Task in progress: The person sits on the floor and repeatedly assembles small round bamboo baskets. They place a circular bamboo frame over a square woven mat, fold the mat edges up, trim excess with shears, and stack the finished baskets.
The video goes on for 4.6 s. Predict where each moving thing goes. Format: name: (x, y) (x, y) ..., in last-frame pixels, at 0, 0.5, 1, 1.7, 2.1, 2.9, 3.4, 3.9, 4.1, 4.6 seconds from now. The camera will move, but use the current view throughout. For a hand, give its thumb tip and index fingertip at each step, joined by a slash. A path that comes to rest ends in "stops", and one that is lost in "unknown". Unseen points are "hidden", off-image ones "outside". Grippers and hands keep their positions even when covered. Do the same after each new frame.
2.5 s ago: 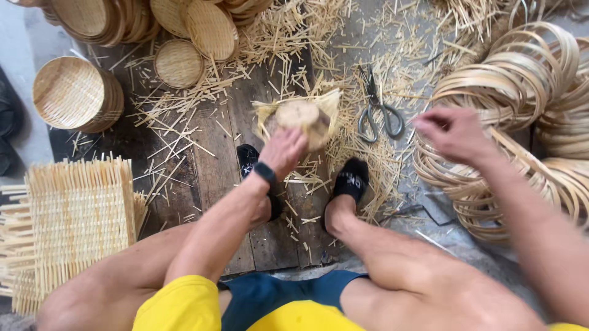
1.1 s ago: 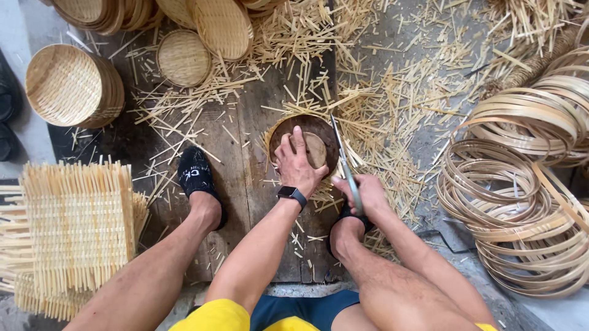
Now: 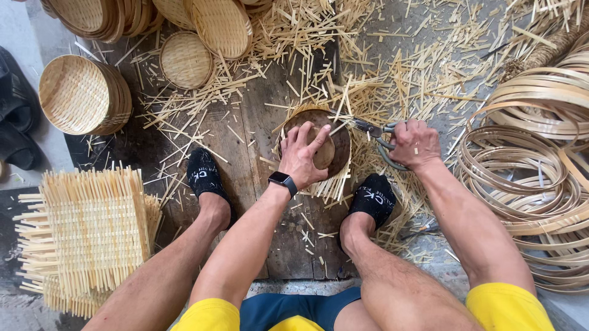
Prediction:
large metal shears: (375, 131) (374, 130) (361, 126) (369, 127) (366, 127) (365, 127) (364, 127) (369, 129) (391, 111) (415, 98)
round wooden mold with knob: (316, 144) (314, 143) (313, 146) (307, 142) (310, 145) (311, 146) (310, 149) (312, 153) (312, 153) (317, 159)
small round woven bamboo basket: (316, 149) (313, 146) (313, 149) (305, 142) (308, 144) (311, 147) (311, 151) (312, 154) (312, 154) (316, 158)
left hand: (325, 174)/(328, 127) (331, 167)/(316, 121) (316, 174)/(328, 129) (325, 169)/(316, 122) (321, 172)/(328, 130) (325, 173)/(330, 131) (313, 181)/(338, 147) (303, 183)/(339, 161) (310, 183)/(339, 158) (309, 117)/(303, 121)
right hand: (393, 134)/(402, 131) (385, 137)/(400, 129) (381, 136)/(392, 125) (385, 131)/(394, 127) (383, 132)/(394, 127) (386, 133)/(394, 125) (383, 133)/(393, 126) (390, 131)/(398, 129) (402, 121)/(416, 120) (346, 146)/(351, 138)

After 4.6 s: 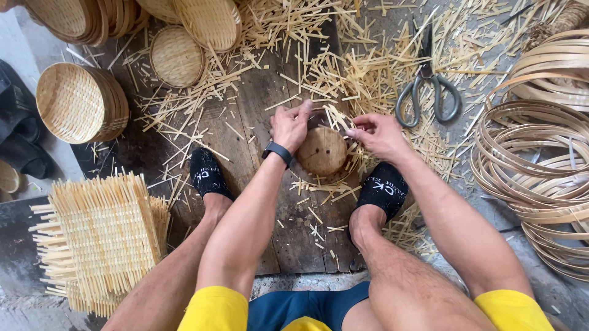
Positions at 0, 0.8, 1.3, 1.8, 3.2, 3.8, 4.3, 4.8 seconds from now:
round wooden mold with knob: (321, 146) (321, 146) (323, 148) (324, 140) (337, 166) (332, 141) (395, 123) (393, 130)
small round woven bamboo basket: (320, 144) (320, 144) (323, 148) (324, 142) (336, 149) (318, 128) (278, 126) (284, 126)
left hand: (310, 104)/(306, 108) (284, 122)/(280, 120) (289, 150)/(285, 142) (307, 169)/(308, 168) (324, 162)/(324, 140) (299, 141)/(300, 123) (248, 150)/(257, 141) (271, 171)/(283, 154)
right hand: (353, 132)/(358, 123) (366, 136)/(371, 124) (358, 150)/(361, 150) (356, 156)/(357, 154) (355, 148)/(350, 136) (324, 162)/(347, 120) (418, 139)/(397, 122) (414, 144)/(397, 123)

